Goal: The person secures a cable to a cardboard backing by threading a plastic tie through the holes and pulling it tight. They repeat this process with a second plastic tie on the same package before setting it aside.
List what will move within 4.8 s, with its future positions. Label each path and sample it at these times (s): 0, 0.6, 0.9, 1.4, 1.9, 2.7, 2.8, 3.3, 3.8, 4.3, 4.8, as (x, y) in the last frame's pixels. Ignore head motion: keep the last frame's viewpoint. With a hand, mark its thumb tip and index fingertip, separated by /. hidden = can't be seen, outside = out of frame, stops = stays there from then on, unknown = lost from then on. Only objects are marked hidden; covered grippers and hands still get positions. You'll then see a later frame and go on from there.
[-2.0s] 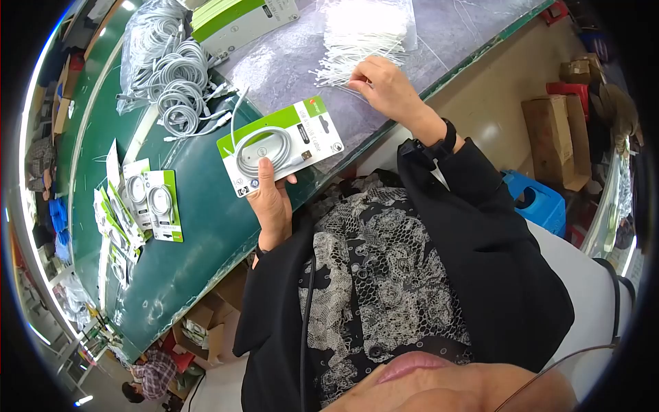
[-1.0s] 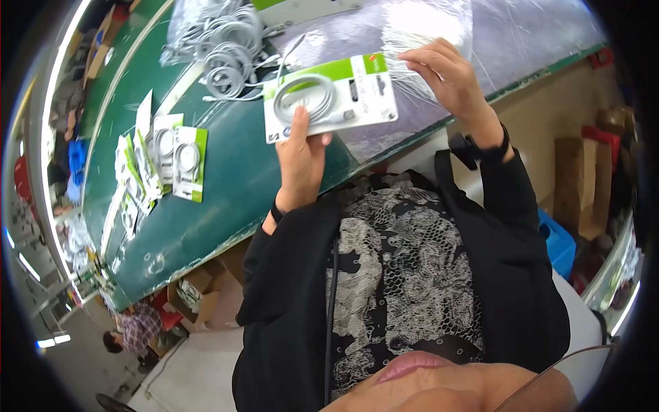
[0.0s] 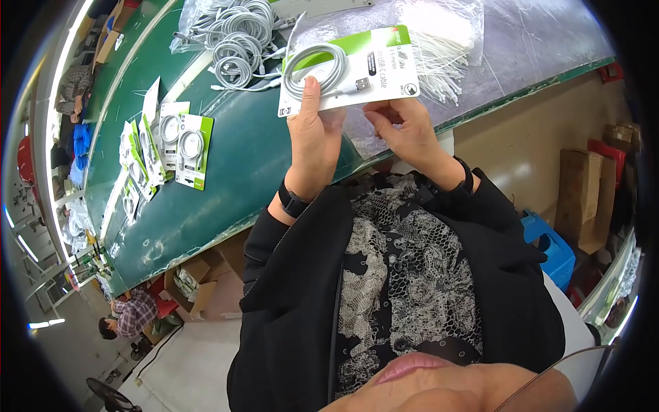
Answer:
green and white cardboard backing card: (349, 71) (357, 71) (364, 80) (358, 82) (372, 83) (400, 109) (412, 119) (382, 78) (425, 145) (428, 153) (435, 155)
coiled white USB cable: (316, 72) (327, 73) (334, 78) (333, 80) (354, 84) (423, 115) (466, 142) (396, 84) (466, 196) (462, 203) (467, 202)
white plastic tie: hidden hidden hidden (360, 149) (365, 120) (381, 89) hidden hidden hidden hidden hidden
left hand: (310, 80)/(313, 67) (314, 86)/(329, 72) (327, 86)/(339, 75) (335, 92)/(331, 76) (355, 100)/(353, 84) (384, 124)/(371, 100) (393, 136)/(386, 113) (377, 115)/(368, 92) (397, 149)/(408, 134) (402, 165)/(417, 149) (404, 161)/(423, 153)
right hand: (372, 114)/(370, 104) (366, 110)/(363, 99) (368, 114)/(364, 99) (389, 142)/(384, 130) (383, 124)/(378, 116) (390, 118)/(395, 107) (387, 127)/(393, 108) (393, 117)/(393, 98) (411, 133)/(384, 117) (369, 170)/(353, 156) (353, 154)/(340, 141)

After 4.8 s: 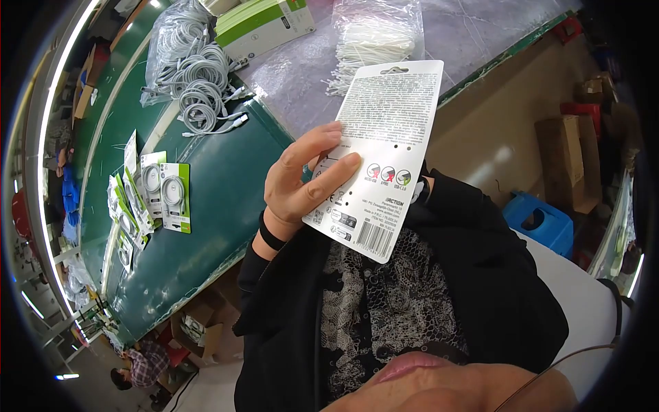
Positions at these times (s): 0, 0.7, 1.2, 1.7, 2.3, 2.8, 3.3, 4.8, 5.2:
green and white cardboard backing card: (375, 158) (337, 125) (319, 94) (320, 93) (317, 95) (324, 102) (314, 96) (358, 114) (367, 115)
coiled white USB cable: (417, 193) (355, 151) (317, 107) (320, 110) (322, 112) (329, 110) (320, 109) (340, 124) (348, 124)
white plastic tie: hidden hidden (344, 112) (338, 110) (338, 112) (332, 112) (327, 113) (347, 147) (349, 151)
left hand: (351, 170)/(359, 157) (330, 141)/(322, 125) (313, 121)/(304, 105) (316, 122)/(307, 105) (316, 124)/(302, 106) (323, 128)/(315, 117) (318, 122)/(311, 112) (334, 136)/(343, 125) (342, 138)/(350, 127)
right hand: (312, 175)/(298, 165) (356, 150)/(352, 144) (347, 116)/(349, 109) (345, 118)/(349, 110) (348, 117)/(346, 111) (349, 118)/(347, 110) (339, 117)/(340, 110) (369, 130)/(359, 126) (372, 143)/(368, 121)

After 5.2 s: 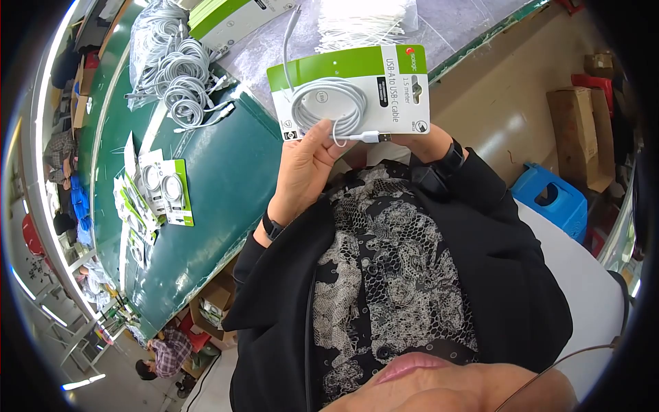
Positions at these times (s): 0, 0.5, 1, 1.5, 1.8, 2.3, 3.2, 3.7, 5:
green and white cardboard backing card: (350, 94) (349, 93) (338, 87) (336, 85) (334, 92) (337, 100) (333, 103) (313, 95) (327, 98)
coiled white USB cable: (328, 106) (327, 105) (316, 99) (315, 94) (320, 99) (322, 106) (324, 101) (309, 99) (322, 100)
white plastic tie: (335, 134) (336, 132) (332, 115) (332, 109) (339, 114) hidden hidden (320, 115) (324, 124)
left hand: (322, 122)/(332, 108) (320, 122)/(328, 105) (308, 117)/(319, 102) (309, 117)/(313, 98) (322, 120)/(322, 100) (331, 129)/(331, 108) (326, 125)/(325, 100) (305, 120)/(299, 102) (297, 120)/(300, 110)
right hand: (362, 122)/(355, 99) (358, 131)/(345, 99) (351, 110)/(339, 98) (350, 112)/(339, 98) (354, 110)/(347, 100) (361, 114)/(348, 109) (353, 118)/(347, 113) (360, 155)/(354, 143) (339, 106)/(333, 102)

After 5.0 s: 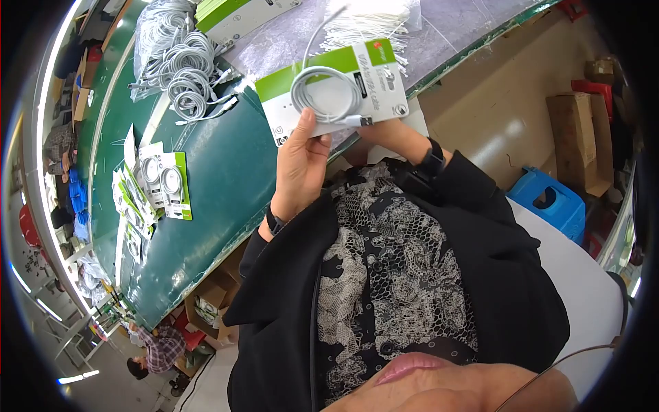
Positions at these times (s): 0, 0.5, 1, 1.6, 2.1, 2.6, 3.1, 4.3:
green and white cardboard backing card: (332, 92) (310, 89) (325, 103) (326, 93) (353, 120) (330, 84) (333, 88) (327, 99)
coiled white USB cable: (326, 94) (311, 86) (315, 97) (327, 95) (361, 132) (344, 88) (352, 87) (347, 93)
white plastic tie: (327, 117) hidden hidden (338, 115) (382, 131) (365, 98) (346, 65) (336, 74)
left hand: (302, 112)/(304, 103) (298, 107)/(286, 94) (306, 112)/(291, 94) (304, 128)/(313, 99) (322, 124)/(330, 108) (319, 103)/(327, 99) (322, 110)/(330, 98) (311, 105)/(327, 88)
right hand: (343, 100)/(338, 96) (329, 127)/(332, 117) (324, 126)/(331, 118) (371, 69)/(364, 53) (351, 81)/(334, 62) (340, 107)/(346, 89) (366, 115)/(370, 67) (367, 109)/(351, 72)

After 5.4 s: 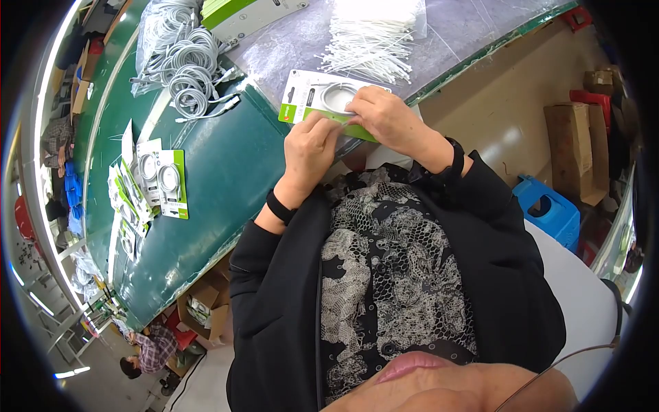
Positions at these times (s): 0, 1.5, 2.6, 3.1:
green and white cardboard backing card: (338, 106) (326, 107) (329, 114) (314, 135)
coiled white USB cable: (342, 100) (344, 101) (346, 106) (330, 132)
white plastic tie: hidden (336, 79) hidden (319, 114)
left hand: (338, 129)/(338, 128) (323, 119)/(320, 104) (320, 128)/(319, 113) (294, 146)/(294, 129)
right hand: (354, 122)/(353, 111) (348, 117)/(344, 75) (359, 128)/(352, 121) (376, 40)/(370, 37)

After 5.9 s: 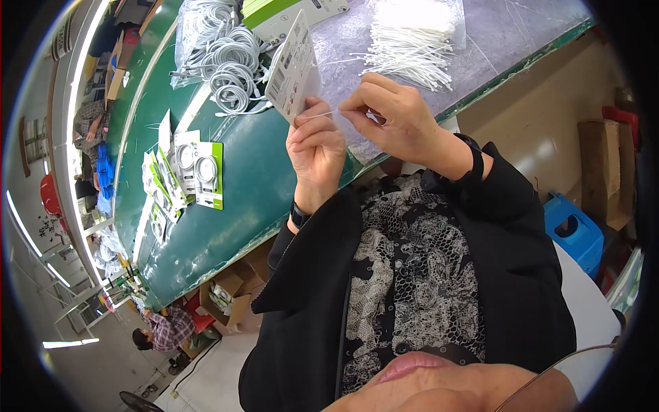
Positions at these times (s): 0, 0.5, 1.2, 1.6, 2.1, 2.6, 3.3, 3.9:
green and white cardboard backing card: (292, 68) (289, 75) (290, 75) (346, 73) (330, 89) (357, 109) (373, 121) (407, 128)
coiled white USB cable: hidden hidden hidden (328, 67) (349, 78) (381, 102) (395, 105) hidden
white plastic tie: (340, 62) (342, 63) (344, 64) (334, 63) (322, 63) (367, 83) (389, 76) (421, 68)
white plastic tie: hidden (320, 115) (324, 117) (339, 119) (354, 121) (378, 150) (372, 93) hidden
left hand: (299, 108)/(308, 97) (298, 110)/(307, 102) (299, 112)/(307, 104) (312, 109)/(332, 93) (324, 112)/(328, 94) (350, 122)/(349, 104) (363, 125)/(356, 108) (384, 136)/(384, 115)

